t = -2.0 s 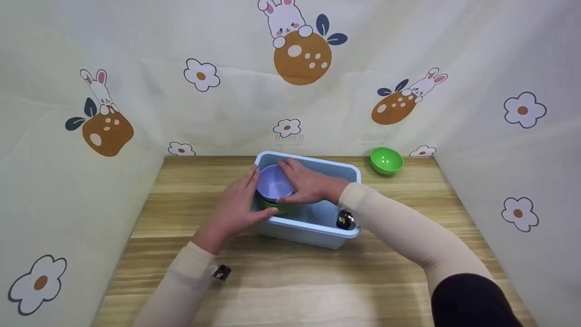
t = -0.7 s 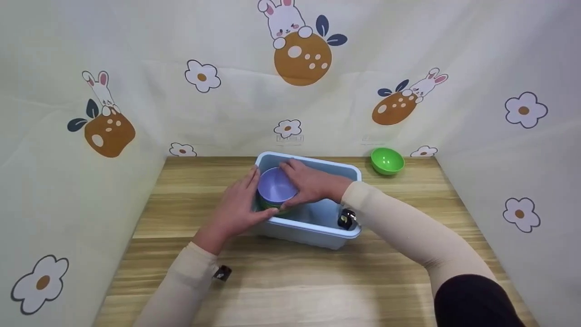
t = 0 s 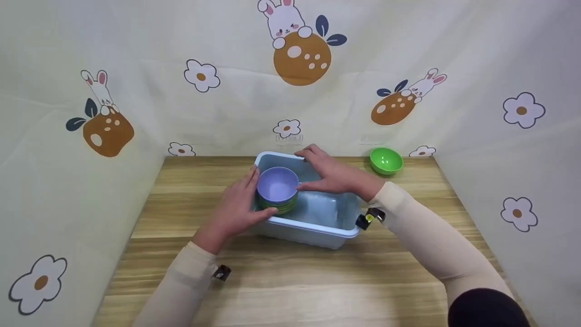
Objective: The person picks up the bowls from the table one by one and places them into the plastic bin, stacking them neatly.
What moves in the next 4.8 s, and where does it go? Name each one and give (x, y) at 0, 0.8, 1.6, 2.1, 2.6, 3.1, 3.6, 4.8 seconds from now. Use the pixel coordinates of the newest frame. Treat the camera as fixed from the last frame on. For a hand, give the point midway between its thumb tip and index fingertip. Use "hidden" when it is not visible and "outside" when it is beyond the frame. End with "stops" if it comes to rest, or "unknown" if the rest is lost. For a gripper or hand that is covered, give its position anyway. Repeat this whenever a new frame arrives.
right hand: (291, 175) (341, 168) (373, 179) (383, 175) (389, 168) (386, 164) stops

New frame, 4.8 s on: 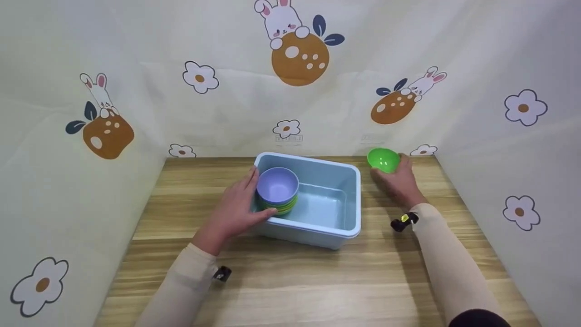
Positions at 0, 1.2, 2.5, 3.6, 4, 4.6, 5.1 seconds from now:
green plastic bowl: (383, 161) (376, 156) (344, 160) (306, 168) (293, 172) (283, 175) (278, 179)
right hand: (383, 164) (376, 158) (343, 164) (306, 170) (293, 174) (282, 178) (277, 181)

